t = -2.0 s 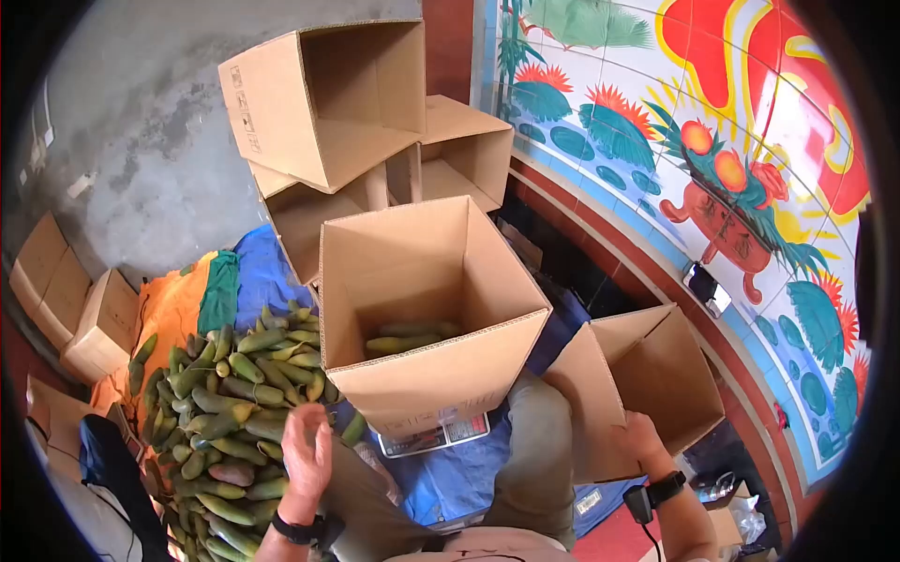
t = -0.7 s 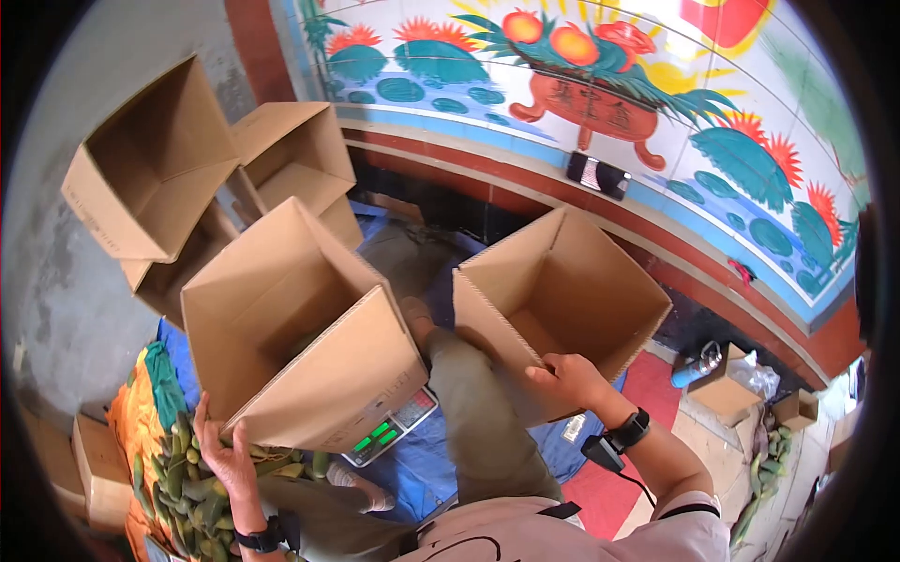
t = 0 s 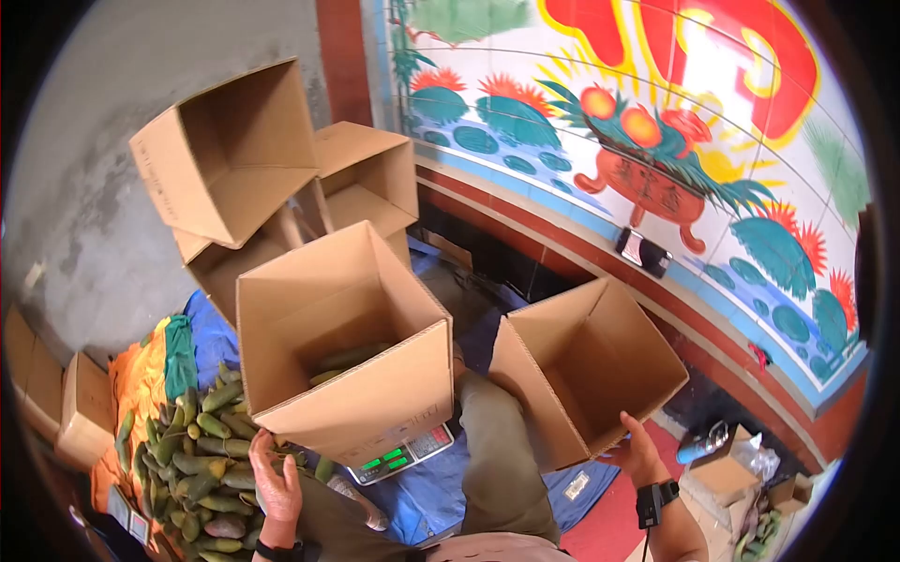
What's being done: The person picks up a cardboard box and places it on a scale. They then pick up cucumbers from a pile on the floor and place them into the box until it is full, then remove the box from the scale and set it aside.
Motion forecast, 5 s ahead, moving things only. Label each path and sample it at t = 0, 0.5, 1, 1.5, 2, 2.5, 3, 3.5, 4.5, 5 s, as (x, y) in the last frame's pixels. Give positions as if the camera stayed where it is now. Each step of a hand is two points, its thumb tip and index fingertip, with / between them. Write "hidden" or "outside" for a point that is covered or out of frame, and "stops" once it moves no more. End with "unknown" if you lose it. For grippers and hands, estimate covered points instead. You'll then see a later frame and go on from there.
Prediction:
empty open cardboard box: (588, 372) (602, 379) (648, 276) (545, 112) (430, 52) (398, 74) (414, 111) (400, 103) (397, 119) (397, 119)
left hand: (289, 459)/(267, 435) (290, 463)/(269, 441) (287, 465)/(265, 446) (284, 469)/(265, 452) (288, 466)/(275, 451) (282, 457)/(270, 442) (285, 456)/(273, 441) (292, 462)/(279, 446) (292, 463)/(282, 450) (266, 468)/(264, 462)
right hand: (625, 417)/(620, 413) (650, 451)/(643, 435) (725, 421)/(720, 390) (651, 261)/(644, 250) (480, 136)/(481, 125) (418, 138)/(420, 133) (417, 183)/(412, 183) (400, 169)/(402, 160) (438, 238)/(434, 233) (553, 378)/(546, 380)

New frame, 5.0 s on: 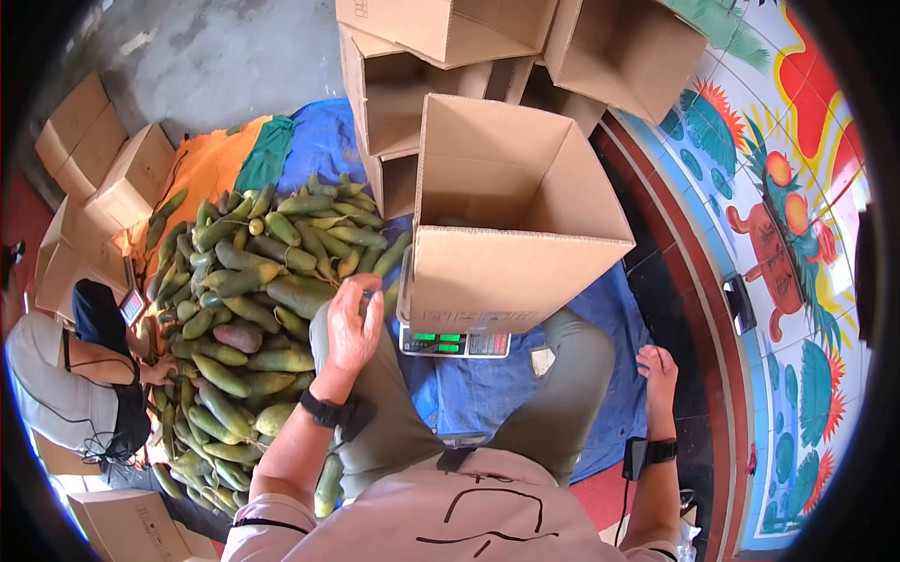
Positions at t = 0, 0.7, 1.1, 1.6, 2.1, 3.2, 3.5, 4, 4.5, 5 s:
long green cucumber: (392, 254) (392, 254) (392, 254) (392, 254) (392, 254) (367, 302) (322, 317) (201, 341) (357, 320) (357, 320)
left hand: (377, 293)/(376, 285) (358, 289)/(361, 282) (321, 298)/(328, 283) (310, 342)/(309, 337) (367, 347)/(360, 334) (384, 343)/(384, 338) (321, 352)/(327, 351) (252, 369)/(237, 354) (439, 534)/(494, 513) (416, 534)/(455, 515)
right hand: (654, 349)/(644, 348) (664, 355)/(659, 348) (608, 331)/(609, 324) (605, 342)/(608, 329) (615, 354)/(622, 338) (589, 328)/(597, 314) (581, 325)/(588, 312) (581, 330)/(583, 314) (583, 333)/(586, 321) (603, 341)/(603, 331)

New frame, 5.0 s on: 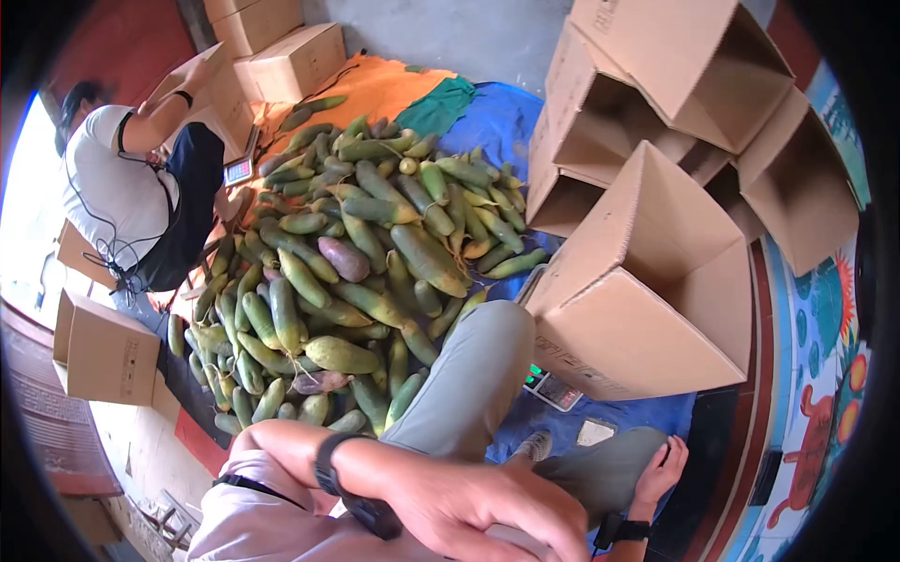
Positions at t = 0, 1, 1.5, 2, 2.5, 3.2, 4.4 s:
long green cucumber: (471, 306) (471, 306) (471, 306) (471, 306) (479, 320) (434, 319) (315, 253)

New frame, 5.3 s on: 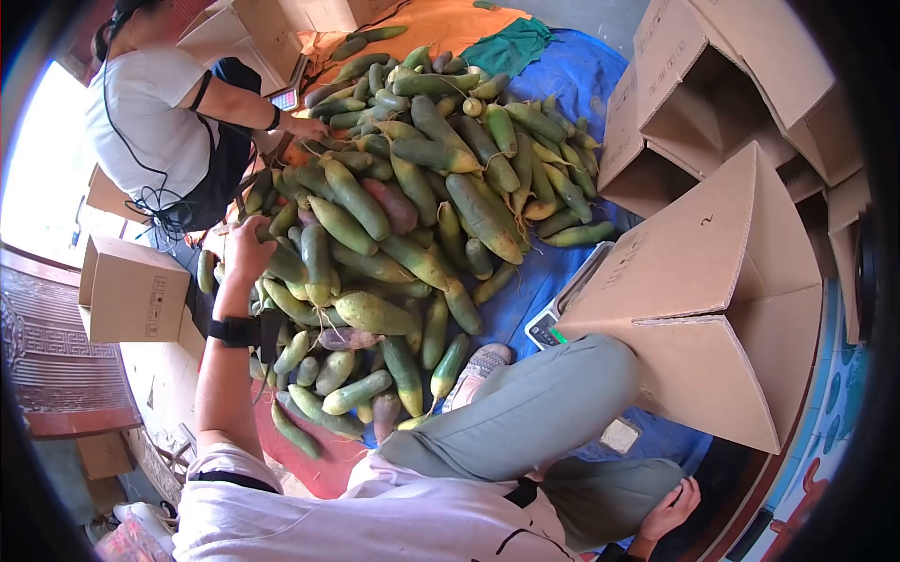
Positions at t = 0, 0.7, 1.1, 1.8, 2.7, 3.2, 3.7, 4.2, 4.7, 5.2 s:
green cucumber with yellow tip: (450, 365) (450, 365) (446, 370) (440, 376) (366, 287) (368, 318) stops
left hand: (271, 244)/(264, 221) (426, 332)/(434, 318) (461, 355)/(468, 349) (446, 363)/(451, 346) (350, 302)/(345, 267) (384, 315)/(383, 287) (404, 286)/(404, 279) (475, 322)/(475, 314) (494, 345)/(495, 340) (493, 354)/(498, 350)

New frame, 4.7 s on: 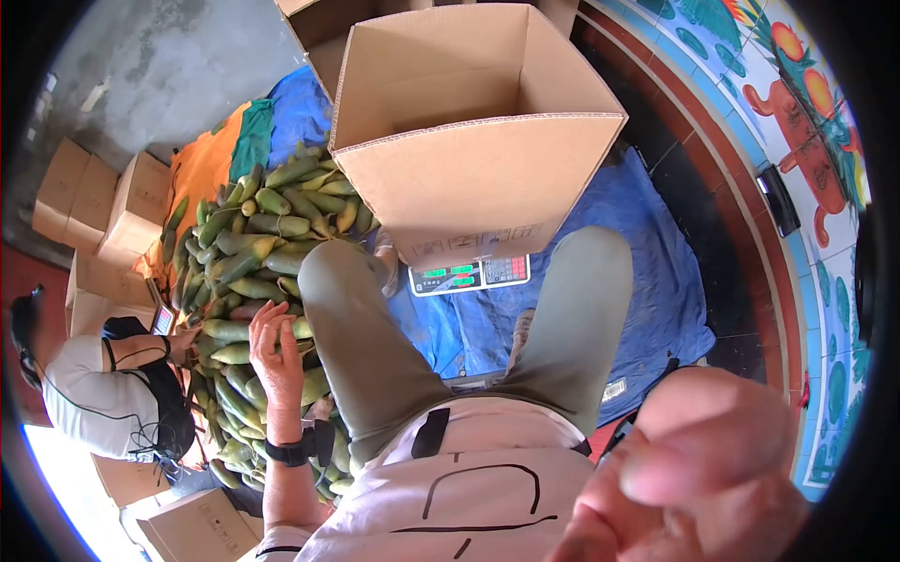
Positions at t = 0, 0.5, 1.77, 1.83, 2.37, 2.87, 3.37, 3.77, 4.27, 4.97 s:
green cucumber with pale yellow end: (236, 400) (236, 400) (236, 400) (236, 400) (236, 400) (236, 400) (236, 400) (239, 404) (222, 413) (172, 173)
left hand: (285, 321)/(291, 318) (295, 326)/(296, 322) (293, 382)/(289, 378) (290, 385)/(286, 381) (275, 389)/(274, 389) (279, 402)/(278, 403) (276, 427)/(272, 430) (266, 425)/(273, 429) (190, 406)/(200, 411) (81, 198)/(95, 239)
right hand: (623, 525)/(625, 548) (741, 486)/(785, 501) unknown

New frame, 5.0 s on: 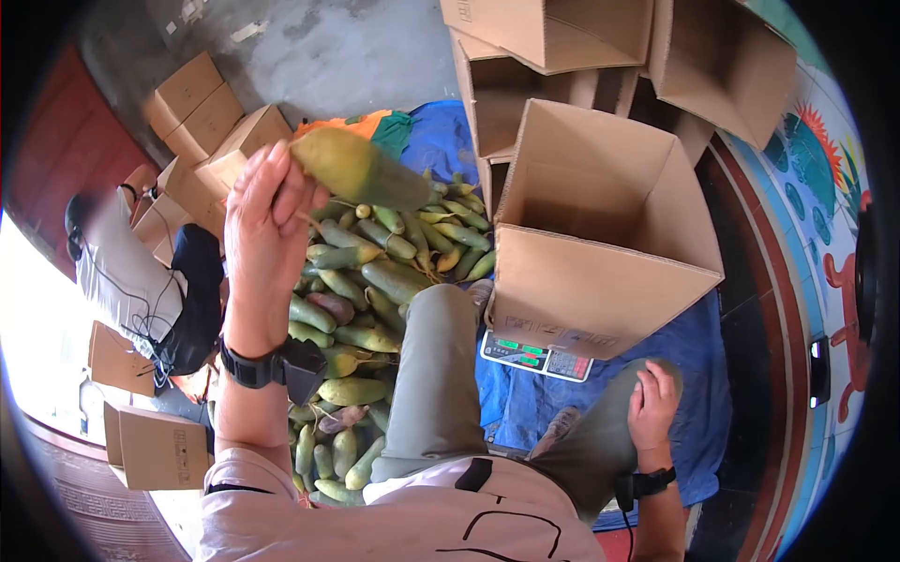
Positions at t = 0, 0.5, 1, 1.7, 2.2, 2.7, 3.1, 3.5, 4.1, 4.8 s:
green cucumber with pale yellow end: (359, 169) (585, 183) (584, 233) hidden hidden hidden hidden hidden hidden hidden
left hand: (277, 144)/(279, 191) (590, 117)/(580, 145) (586, 215)/(567, 221) (578, 200)/(576, 202) (372, 262)/(376, 272) (314, 381)/(315, 381) (297, 409)/(296, 409) (317, 415)/(317, 416) (313, 404)/(316, 408) (310, 383)/(302, 355)

